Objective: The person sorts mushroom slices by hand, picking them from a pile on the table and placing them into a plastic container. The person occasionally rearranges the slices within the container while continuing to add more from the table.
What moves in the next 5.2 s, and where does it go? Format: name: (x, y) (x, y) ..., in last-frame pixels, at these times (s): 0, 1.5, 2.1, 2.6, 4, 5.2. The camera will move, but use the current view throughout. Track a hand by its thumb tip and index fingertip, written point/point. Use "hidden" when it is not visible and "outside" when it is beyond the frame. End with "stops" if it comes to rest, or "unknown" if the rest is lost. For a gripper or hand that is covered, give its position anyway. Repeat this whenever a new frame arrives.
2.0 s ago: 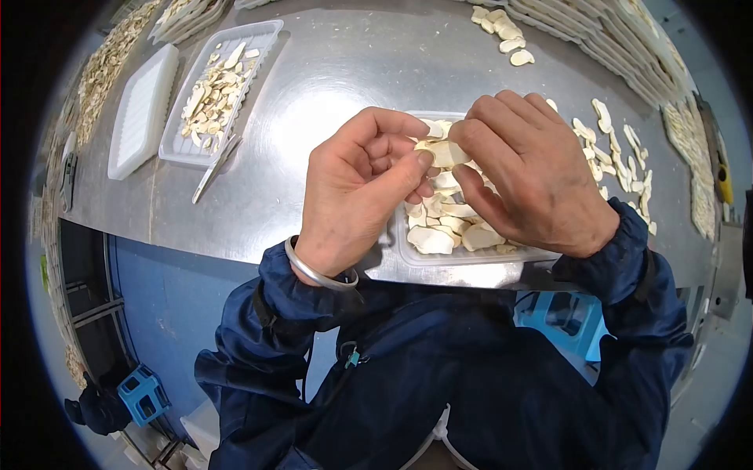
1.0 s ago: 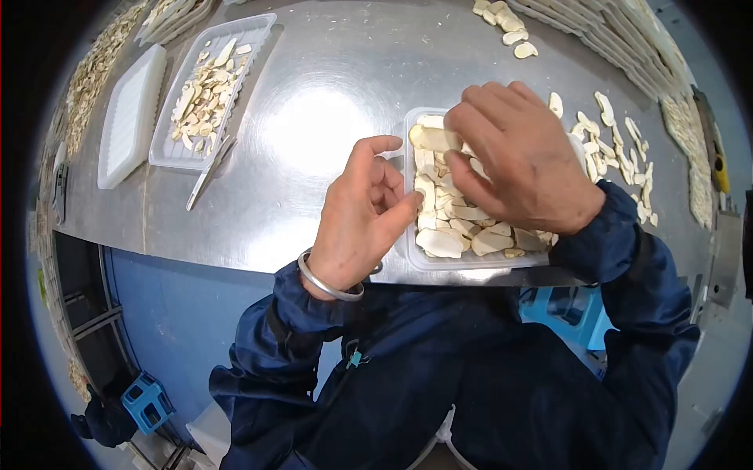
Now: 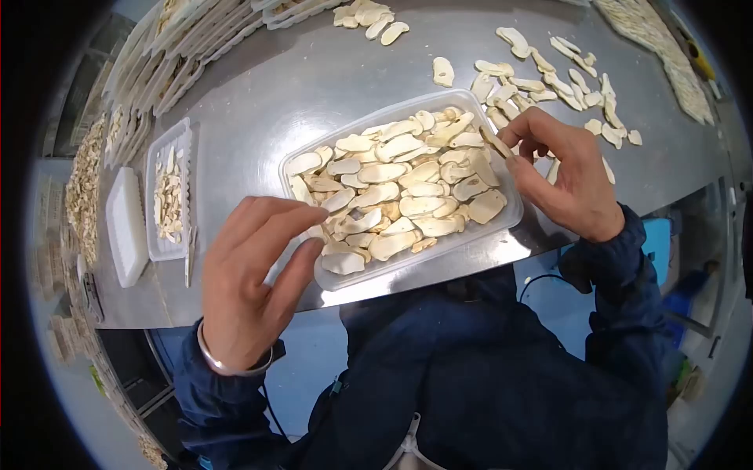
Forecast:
long yellowish mushroom slice: (497, 142) (557, 177) (561, 177) (560, 176) (574, 175) (425, 108)
long narrow mushroom slice: (453, 128) (427, 134) (435, 131) (439, 130) (423, 123) (423, 123)
left hand: (312, 246)/(314, 218) (445, 142)/(432, 127) (460, 135)/(451, 121) (457, 134)/(448, 120) (456, 106)/(453, 86) (299, 254)/(279, 214)
right hand: (515, 165)/(518, 147) (561, 199)/(569, 180) (565, 199)/(574, 182) (564, 197)/(573, 180) (577, 198)/(583, 180) (457, 112)/(457, 100)

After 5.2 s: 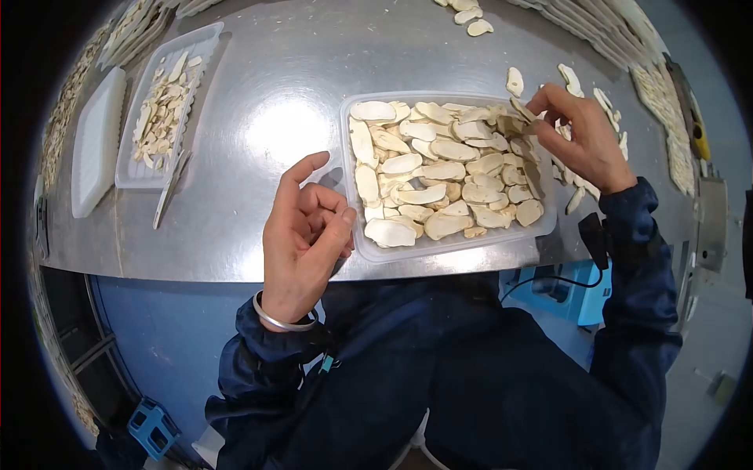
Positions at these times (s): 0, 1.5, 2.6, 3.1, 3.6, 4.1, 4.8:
long yellowish mushroom slice: (525, 112) (372, 121) (375, 108) stops
broad pale mushroom slice: (542, 109) (542, 109) (542, 109) (539, 111) (533, 112) (521, 99) (390, 128)
right hand: (542, 126)/(541, 115) (401, 130)/(404, 111) (605, 120)/(605, 120) (557, 108)/(551, 97) (549, 119)/(557, 110) (543, 118)/(553, 106) (414, 140)/(413, 118)

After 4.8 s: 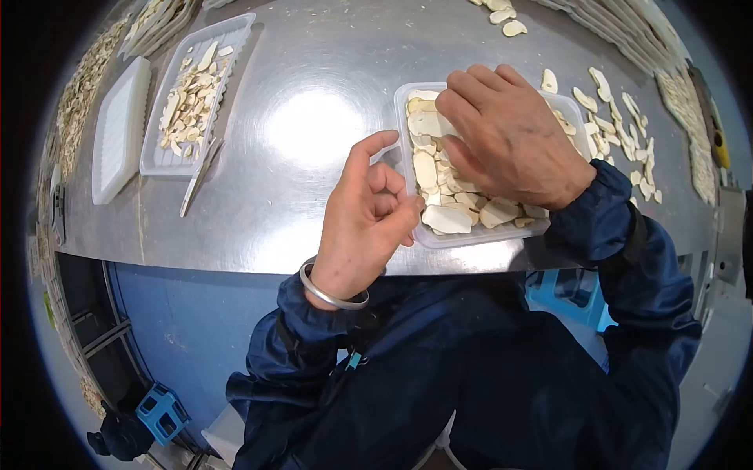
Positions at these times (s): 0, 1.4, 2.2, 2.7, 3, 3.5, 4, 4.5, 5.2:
broad pale mushroom slice: (432, 123) (406, 119) stops
oval pale mushroom slice: (591, 178) (591, 178) (598, 177) (593, 183) (628, 194) (425, 146) (409, 137) (410, 130) (410, 130)
right hand: (455, 136)/(455, 115) (636, 199)/(636, 193) (617, 192)/(620, 179) (602, 200)/(608, 189) (623, 206)/(626, 197) (453, 162)/(455, 146) (434, 151)/(434, 131) (661, 152)/(663, 150) (668, 145)/(668, 144)

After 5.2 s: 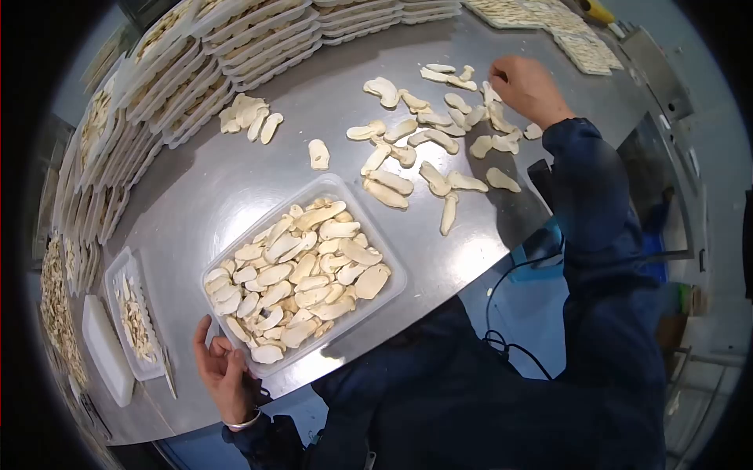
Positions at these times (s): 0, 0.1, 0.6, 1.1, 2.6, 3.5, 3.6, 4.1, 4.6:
curved white mushroom slice: (381, 90) (381, 90) (380, 86) (411, 73) stops
short white mushroom slice: hidden hidden hidden hidden (460, 125) (421, 254) (422, 252) (414, 250) (232, 337)
left hand: (239, 348)/(207, 316) (239, 348)/(206, 316) (238, 346)/(208, 316) (238, 347)/(207, 317) (239, 346)/(209, 317) (239, 346)/(211, 316) (239, 347)/(211, 316) (242, 349)/(213, 317) (254, 348)/(226, 314)
right hand: (494, 77)/(496, 75) (482, 78)/(484, 75) (388, 98)/(406, 88) (434, 53)/(438, 54) (469, 126)/(471, 116) (458, 255)/(444, 236) (450, 255)/(444, 236) (445, 246)/(445, 232) (264, 322)/(249, 314)

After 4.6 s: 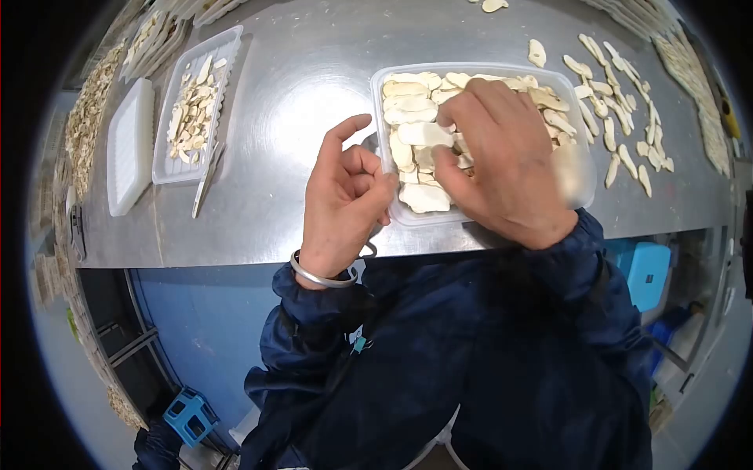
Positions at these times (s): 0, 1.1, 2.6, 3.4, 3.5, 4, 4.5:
round-capped mushroom slice: (609, 134) (609, 134) (632, 137) (595, 204) (596, 203) (598, 193) (460, 146)
left hand: (394, 179)/(371, 124) (389, 175)/(361, 121) (370, 172)/(335, 122) (365, 172)/(336, 122) (365, 171)/(336, 122) (367, 172)/(338, 122) (397, 180)/(367, 127)
right hand: (452, 149)/(456, 125) (637, 136)/(638, 131) (636, 151)/(633, 136) (610, 197)/(605, 185) (613, 201)/(608, 185) (608, 207)/(613, 195) (490, 163)/(499, 142)

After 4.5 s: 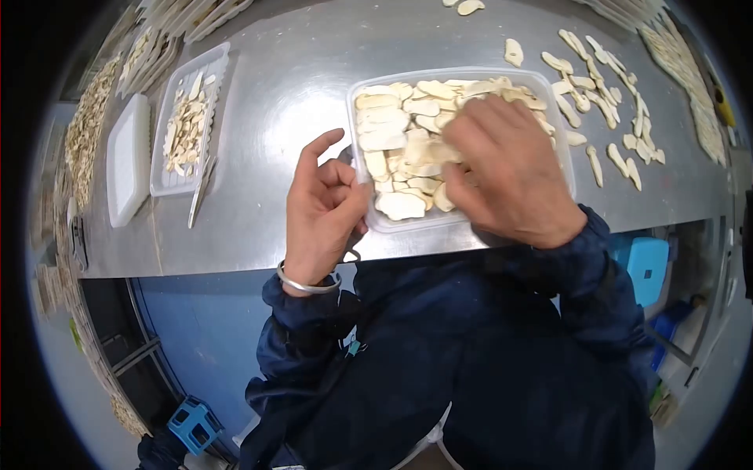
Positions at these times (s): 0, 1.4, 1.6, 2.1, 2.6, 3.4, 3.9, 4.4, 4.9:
round-capped mushroom slice: (428, 150) (361, 157) stops
short oval mushroom slice: hidden hidden hidden hidden (630, 96) (607, 132) stops
left hand: (371, 186)/(343, 137) (346, 186)/(316, 138) stops
right hand: (459, 165)/(464, 144) (612, 111)/(619, 107) (612, 121)/(623, 121) (635, 117)/(629, 109) (632, 102)/(628, 94) (633, 114)/(633, 108) (628, 118)/(632, 119) (627, 143)/(628, 136) (615, 140)/(620, 140)

